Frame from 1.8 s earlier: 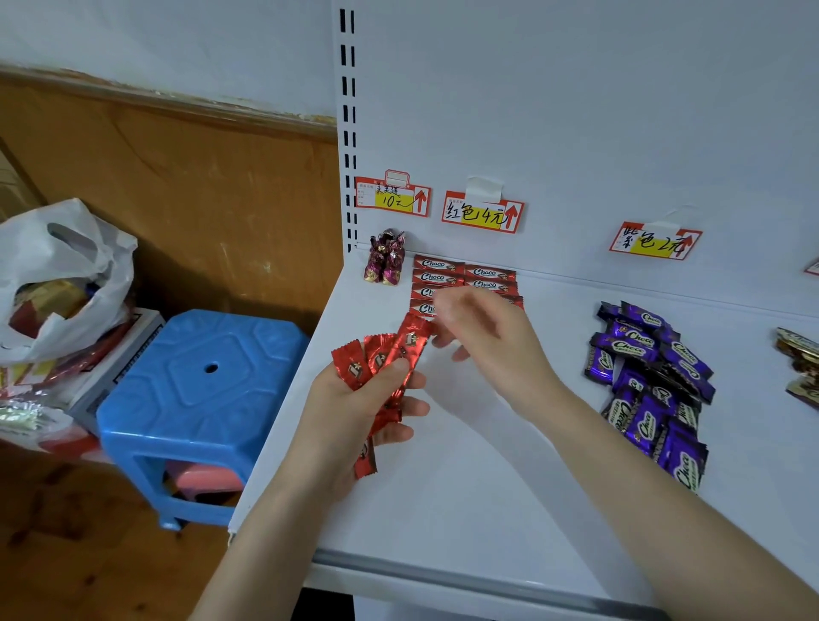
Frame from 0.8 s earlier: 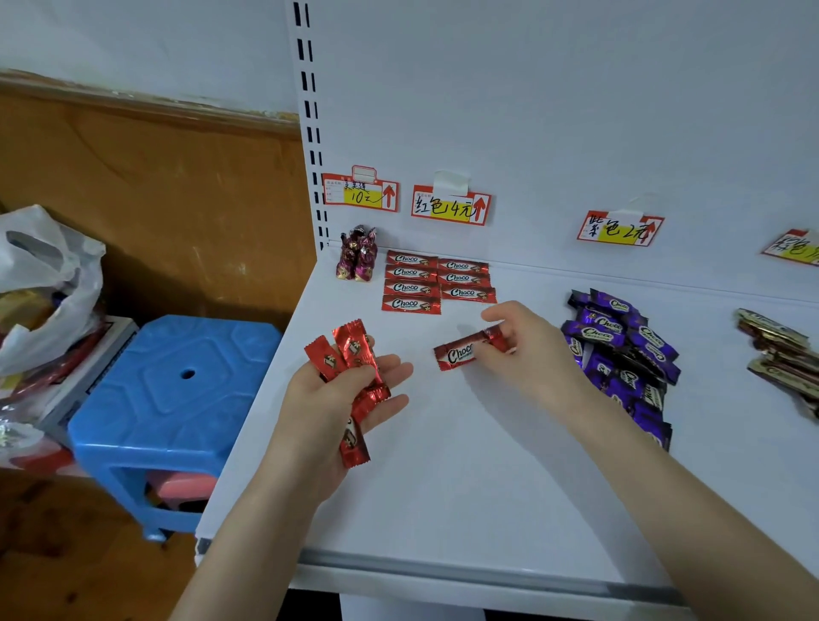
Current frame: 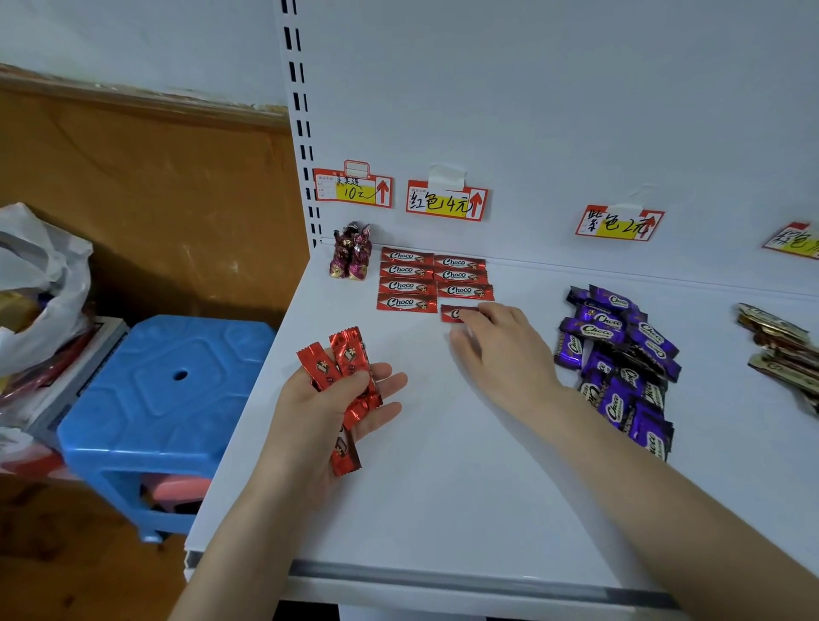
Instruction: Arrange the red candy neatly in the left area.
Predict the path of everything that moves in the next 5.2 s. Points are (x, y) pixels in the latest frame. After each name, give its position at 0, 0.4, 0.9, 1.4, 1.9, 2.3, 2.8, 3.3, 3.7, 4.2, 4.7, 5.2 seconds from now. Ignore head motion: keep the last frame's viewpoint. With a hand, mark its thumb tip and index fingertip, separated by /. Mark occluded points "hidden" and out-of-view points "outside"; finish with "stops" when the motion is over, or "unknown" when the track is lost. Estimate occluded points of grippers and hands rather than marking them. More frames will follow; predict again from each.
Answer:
red Choco candy bar: (356, 368) (357, 369) (357, 370) (373, 376) (404, 367) (397, 371) (414, 372) (391, 327) (391, 324) (394, 323) (396, 323) (404, 338)
red Choco candy bar: (324, 371) (326, 374) (325, 374) (337, 380) (349, 391) (311, 371) (314, 396) (318, 398) (322, 399) (321, 399) (321, 397) (356, 382)
red Choco candy bar: (343, 448) (343, 451) (343, 451) (344, 459) (345, 473) (334, 452) (315, 446) (317, 448) (318, 452) (317, 453) (317, 452) (349, 439)
left hand: (366, 366)/(371, 343) (369, 369)/(371, 344) (367, 370)/(370, 346) (372, 365)/(392, 364) (384, 357)/(415, 381) (379, 368)/(374, 350) (311, 341)/(359, 354) (310, 345)/(340, 358) (317, 349)/(344, 362) (318, 348)/(349, 361) (322, 346)/(353, 356) (356, 346)/(388, 340)
right hand: (461, 328)/(460, 320) (460, 327)/(462, 317) (458, 325)/(458, 319) (439, 310)/(427, 312) (415, 320)/(416, 316) (422, 377)/(418, 333) (437, 366)/(437, 338) (397, 344)/(396, 327) (401, 348)/(403, 335) (403, 344)/(407, 340) (403, 343)/(405, 337) (384, 367)/(378, 373)

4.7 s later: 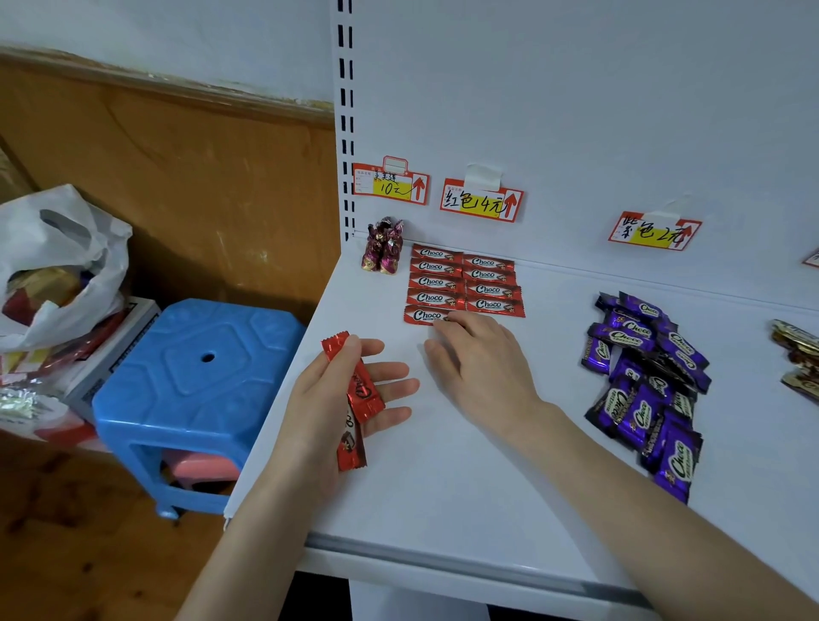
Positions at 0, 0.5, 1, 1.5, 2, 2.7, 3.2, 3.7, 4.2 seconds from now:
red Choco candy bar: (358, 382) (393, 368) (447, 353) (469, 371) (502, 377) (489, 323) (490, 323) (501, 325) (501, 325)
red Choco candy bar: (349, 435) (382, 423) (393, 442) (398, 447) (381, 440) (376, 436) (376, 432) (412, 387) (464, 381)
left hand: (358, 333)/(387, 345) (394, 335)/(424, 332) (411, 342)/(459, 373) (425, 353)/(428, 345) (382, 343)/(401, 342) (376, 343)/(396, 344) (365, 342)/(393, 343) (370, 312)/(393, 297) (431, 355)/(439, 343)
right hand: (432, 337)/(433, 332) (420, 356)/(416, 362) (457, 354)/(457, 362) (510, 316)/(476, 330) (506, 372)/(504, 361) (482, 339)/(481, 323) (483, 339)/(482, 332) (448, 370)/(446, 384) (489, 356)/(485, 368)

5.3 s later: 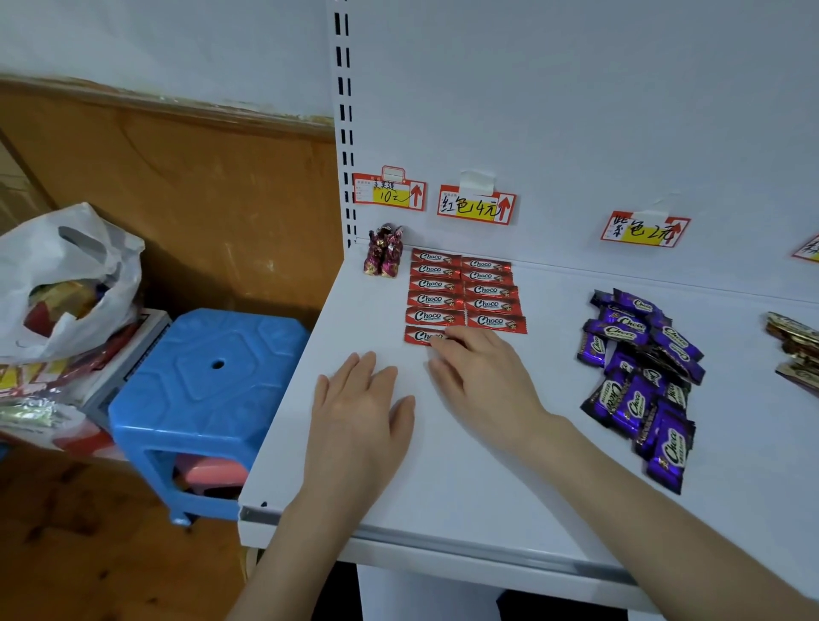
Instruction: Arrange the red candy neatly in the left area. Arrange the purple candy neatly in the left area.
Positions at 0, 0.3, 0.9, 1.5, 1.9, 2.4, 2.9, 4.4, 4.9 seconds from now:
bunch of purple candy bars: (642, 412) (642, 412) (642, 412) (642, 412) (642, 412) (642, 412) (653, 406) (606, 413) (626, 429)
pile of purple candy bars: (640, 333) (640, 333) (640, 333) (640, 333) (640, 333) (640, 333) (645, 334) (670, 394) (669, 396)
left hand: (407, 387)/(393, 353) (409, 386)/(393, 352) (408, 389)/(393, 356) (403, 400)/(388, 370) (408, 387)/(392, 351) (462, 427)/(454, 395) (713, 448)/(606, 333) (627, 389)/(599, 381) (640, 406)/(612, 380)
right hand: (437, 354)/(432, 347) (439, 357)/(434, 345) (449, 346)/(443, 336) (489, 339)/(486, 329) (491, 336)/(488, 323) (625, 394)/(614, 394) (690, 326)/(681, 312) (655, 363)/(642, 349) (658, 363)/(643, 351)

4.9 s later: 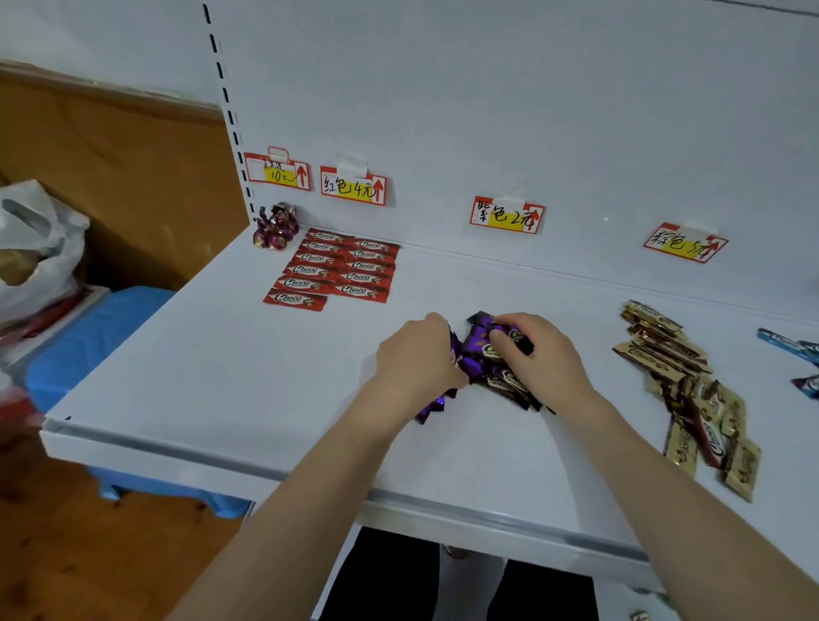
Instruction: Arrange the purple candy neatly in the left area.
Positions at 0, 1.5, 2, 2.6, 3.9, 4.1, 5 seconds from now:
purple Choco candy bar: hidden (500, 278) (483, 258) (455, 290) (436, 257) stops
purple Choco candy bar: hidden (436, 253) (430, 267) (408, 260) (415, 271) (445, 281) (481, 269)
purple Choco candy bar: hidden (431, 305) (423, 318) (412, 308) (414, 314) (428, 325) (433, 322)
bunch of purple candy bars: (442, 384) (413, 275) (405, 288) (387, 280) (389, 288) (408, 296) (421, 293)
pile of purple candy bars: (496, 361) (499, 404) stops
left hand: (465, 367)/(437, 340) (446, 258)/(440, 252) (440, 273)/(428, 264) (418, 262)/(407, 254) (421, 273)/(414, 267) (440, 281)/(437, 275) (433, 261)/(440, 265)
right hand: (493, 332)/(488, 323) (496, 286)/(491, 285) (476, 259)/(479, 264) (464, 280)/(470, 279) (448, 234)/(440, 232) (439, 258)/(437, 250) (479, 279)/(479, 283)

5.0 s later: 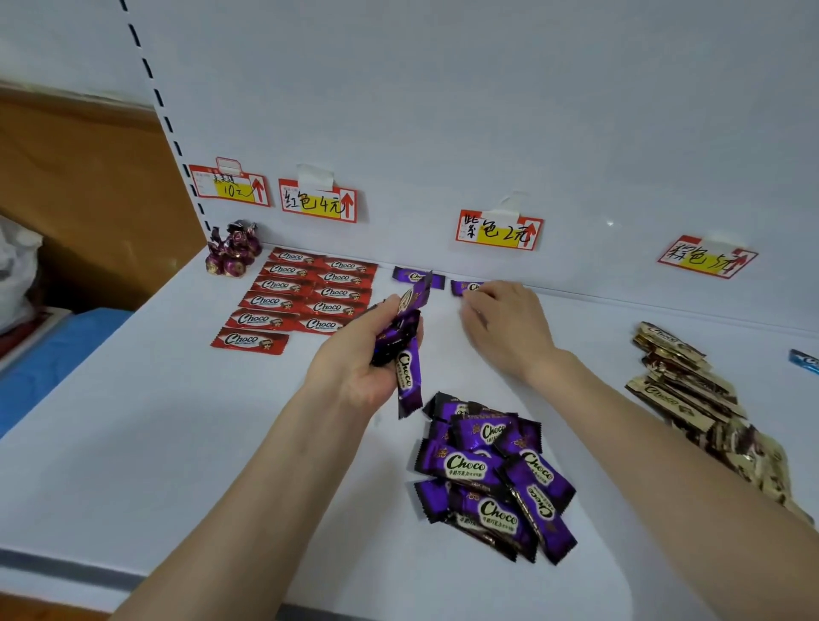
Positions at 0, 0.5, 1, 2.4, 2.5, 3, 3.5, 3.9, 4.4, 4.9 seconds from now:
purple Choco candy bar: (408, 376) (412, 371) (439, 367) (518, 313) (523, 307) (521, 293) stops
purple Choco candy bar: (412, 298) (407, 303) (421, 300) (433, 343) (434, 341) (431, 343) (430, 343) (443, 353) (445, 352) (446, 322)
bunch of purple candy bars: (394, 337) (379, 330) (364, 332) (382, 335) (383, 333) (382, 333) (379, 336) (374, 348) (389, 374) (328, 382)
left hand: (409, 296)/(417, 301) (395, 297)/(381, 294) (378, 295)/(347, 289) (419, 312)/(383, 294) (421, 311)/(386, 292) (418, 310)/(378, 297) (415, 313)/(376, 298) (414, 318)/(385, 303) (437, 363)/(425, 343) (358, 353)/(350, 335)
right hand: (468, 303)/(469, 305) (467, 296)/(463, 293) (440, 357)/(437, 347) (525, 321)/(523, 310) (524, 320)/(521, 314) (520, 308)/(519, 300) (524, 305)/(522, 293) (458, 353)/(462, 343) (456, 382)/(451, 387) (455, 320)/(461, 307)

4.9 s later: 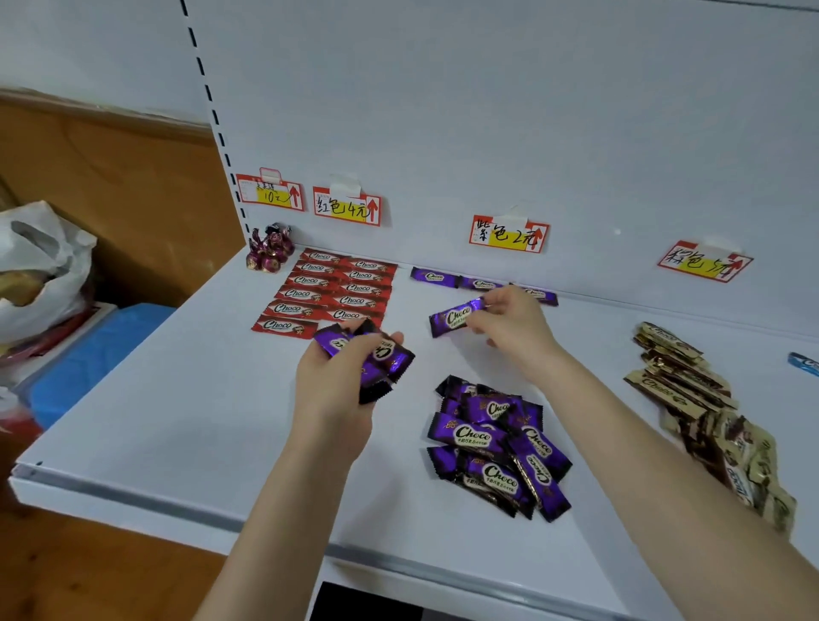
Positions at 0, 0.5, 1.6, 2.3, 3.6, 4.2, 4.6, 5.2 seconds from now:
purple Choco candy bar: (458, 316) (431, 307) (424, 289) (433, 290) stops
purple Choco candy bar: (385, 350) (363, 344) (362, 347) (420, 338) (515, 315) (484, 308) (478, 300) (479, 299)
bunch of purple candy bars: (354, 359) (331, 353) (332, 356) (373, 359) (407, 355) (391, 363) stops
left hand: (381, 334)/(375, 319) (357, 328)/(341, 307) (356, 331)/(337, 312) (400, 325)/(397, 316) (437, 319)/(435, 324) (397, 337)/(397, 322) stops
right hand: (466, 314)/(473, 302) (437, 317)/(430, 306) (432, 305)/(429, 295) (450, 339)/(446, 340) (525, 310)/(536, 301) (488, 317)/(483, 316) (485, 314)/(480, 301) (485, 313)/(479, 312)

